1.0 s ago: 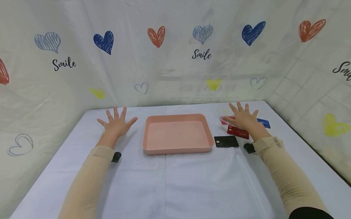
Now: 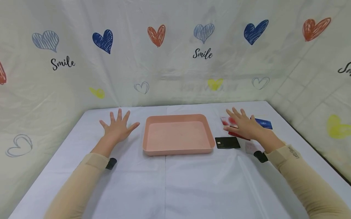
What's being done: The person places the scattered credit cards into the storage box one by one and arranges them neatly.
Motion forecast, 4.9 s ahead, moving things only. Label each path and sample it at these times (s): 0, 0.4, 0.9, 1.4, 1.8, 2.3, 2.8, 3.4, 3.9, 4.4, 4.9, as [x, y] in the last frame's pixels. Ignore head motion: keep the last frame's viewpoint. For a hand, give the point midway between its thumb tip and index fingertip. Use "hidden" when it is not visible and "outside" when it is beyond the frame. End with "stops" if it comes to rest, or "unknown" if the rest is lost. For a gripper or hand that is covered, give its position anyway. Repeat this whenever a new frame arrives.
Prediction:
black credit card: [228, 143] [228, 143] [228, 143] [228, 143] [228, 143] [228, 143] [228, 143] [229, 140] [231, 135] [230, 131] [227, 129]
left hand: [138, 117] [140, 120] [144, 124] [147, 129] unknown
right hand: [230, 119] [229, 124] [229, 130] [231, 140] [233, 143] [233, 145] [232, 144] [235, 143] [237, 138] [236, 134] [232, 131]

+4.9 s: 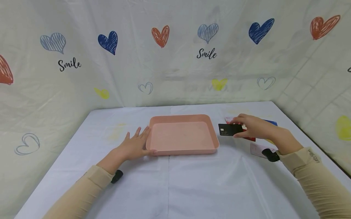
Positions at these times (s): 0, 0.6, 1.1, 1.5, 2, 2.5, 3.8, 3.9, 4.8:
black credit card: [231, 130] [221, 128] [210, 126] [203, 125] [195, 124] [189, 123] [175, 123] [175, 123] [170, 126]
right hand: [236, 131] [227, 130] [217, 127] [209, 126] [201, 125] [194, 124] [181, 124] [180, 124] [175, 127]

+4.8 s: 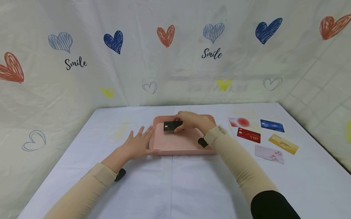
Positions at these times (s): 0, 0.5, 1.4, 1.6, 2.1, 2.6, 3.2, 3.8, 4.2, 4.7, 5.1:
black credit card: [174, 126] [171, 128] [168, 129] stops
right hand: [179, 127] [176, 128] [173, 130] [172, 130] [172, 130] [173, 132] [173, 130] [173, 129] [173, 129] [174, 124] [177, 120]

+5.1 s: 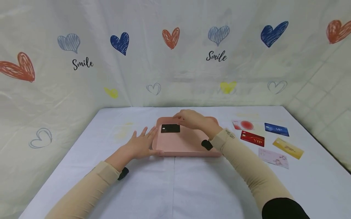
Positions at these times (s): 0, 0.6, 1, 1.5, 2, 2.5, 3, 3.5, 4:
right hand: [180, 121] [190, 117] [205, 115] [228, 115] [243, 117] [249, 118] [252, 124] [252, 124] [254, 125]

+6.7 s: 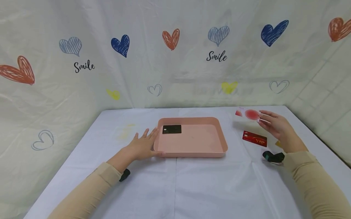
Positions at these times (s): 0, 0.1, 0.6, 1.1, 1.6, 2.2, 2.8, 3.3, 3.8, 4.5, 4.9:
white card with red circles: [248, 114] [248, 113] [242, 112] [234, 113] [224, 114] [210, 119] [201, 123] [192, 126] [185, 129] [177, 133] [175, 133]
right hand: [264, 112] [264, 111] [258, 111] [250, 111] [240, 112] [226, 117] [216, 119] [207, 122] [198, 125] [190, 128] [188, 128]

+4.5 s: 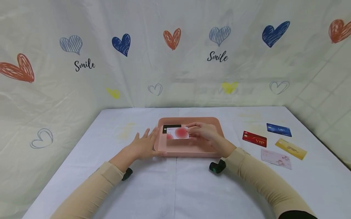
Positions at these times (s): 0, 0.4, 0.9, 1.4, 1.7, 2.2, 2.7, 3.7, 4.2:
white card with red circles: [178, 133] [175, 133] [172, 134] [172, 136] stops
right hand: [191, 128] [188, 128] [185, 130] [185, 131] [185, 134] [183, 136] [182, 137] stops

